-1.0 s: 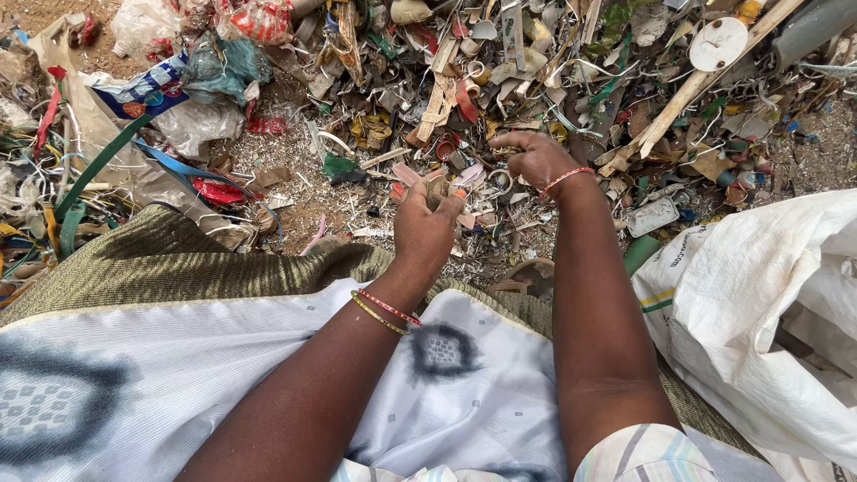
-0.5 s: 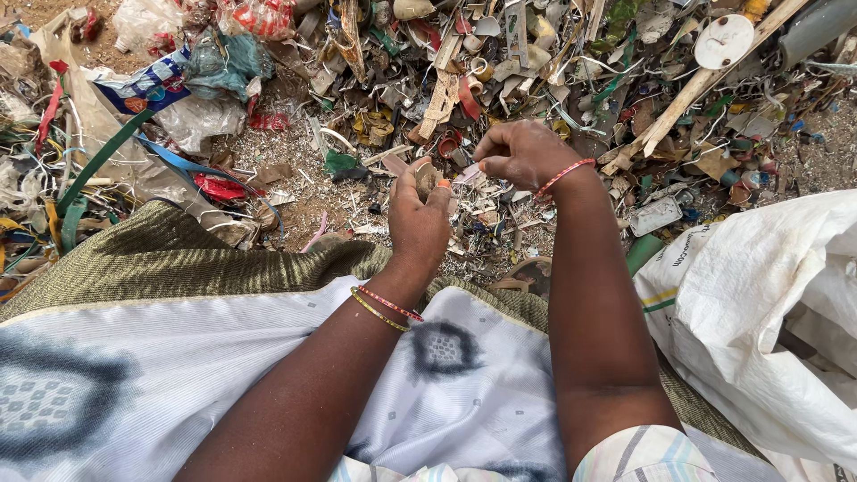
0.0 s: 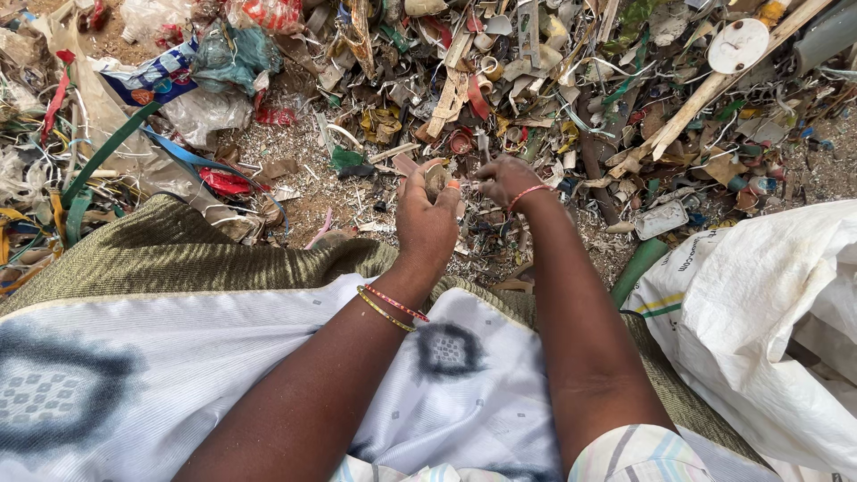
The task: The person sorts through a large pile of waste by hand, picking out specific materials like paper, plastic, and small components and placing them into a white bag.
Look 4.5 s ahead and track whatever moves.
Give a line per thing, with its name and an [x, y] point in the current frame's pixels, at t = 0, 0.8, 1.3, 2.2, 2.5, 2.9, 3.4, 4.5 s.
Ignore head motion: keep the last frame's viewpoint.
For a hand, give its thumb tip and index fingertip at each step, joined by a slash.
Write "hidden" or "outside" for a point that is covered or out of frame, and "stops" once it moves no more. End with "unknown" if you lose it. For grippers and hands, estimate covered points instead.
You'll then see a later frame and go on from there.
green and beige flattened tube: hidden hidden hidden hidden hidden hidden [553, 163] [484, 182]
left hand: [455, 186]/[441, 164] [445, 170]/[439, 176] [455, 173]/[447, 171] [454, 169]/[446, 172] [460, 174]/[456, 180] [462, 178]/[452, 182] [460, 178]/[451, 183] [463, 168]/[463, 178]
right hand: [476, 192]/[474, 183] [463, 185]/[471, 193] [469, 190]/[472, 183] [479, 180]/[482, 167] [477, 184]/[467, 175] [517, 174]/[526, 144] [540, 189]/[561, 173] [493, 186]/[483, 176]

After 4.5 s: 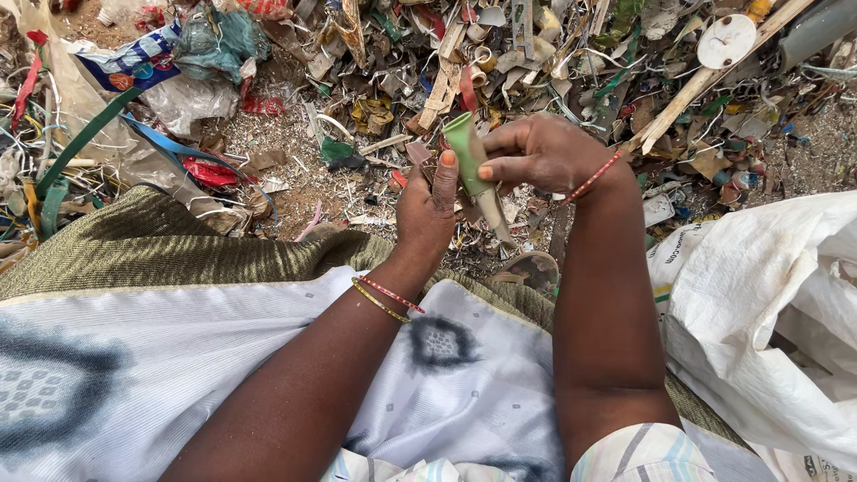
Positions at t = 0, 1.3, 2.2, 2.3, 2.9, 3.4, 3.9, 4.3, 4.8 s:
bunch of small brownish scraps: [426, 166] hidden hidden hidden [422, 165] [431, 174] [439, 182] [451, 189] [451, 189]
green and beige flattened tube: [475, 174] [441, 186] [446, 191] [447, 193] [463, 192] [467, 211] [464, 216] [473, 226] [472, 224]
cream plastic ring: hidden hidden [502, 171] [505, 167] [470, 177] [481, 200] [472, 200] [486, 209] [484, 205]
left hand: [454, 159]/[454, 170] [449, 161]/[438, 165] [458, 169]/[444, 170] [457, 168]/[444, 168] [463, 165]/[457, 176] [475, 181]/[472, 179] [481, 193]/[453, 193] [497, 207]/[465, 190] [494, 205]/[465, 192]
right hand: [484, 178]/[475, 168] [551, 175]/[553, 167] [509, 167]/[513, 165] [514, 166]/[518, 157] [486, 178]/[472, 159] [485, 188]/[462, 170] [589, 159]/[593, 155] [537, 199]/[550, 191] [568, 145]/[583, 129]

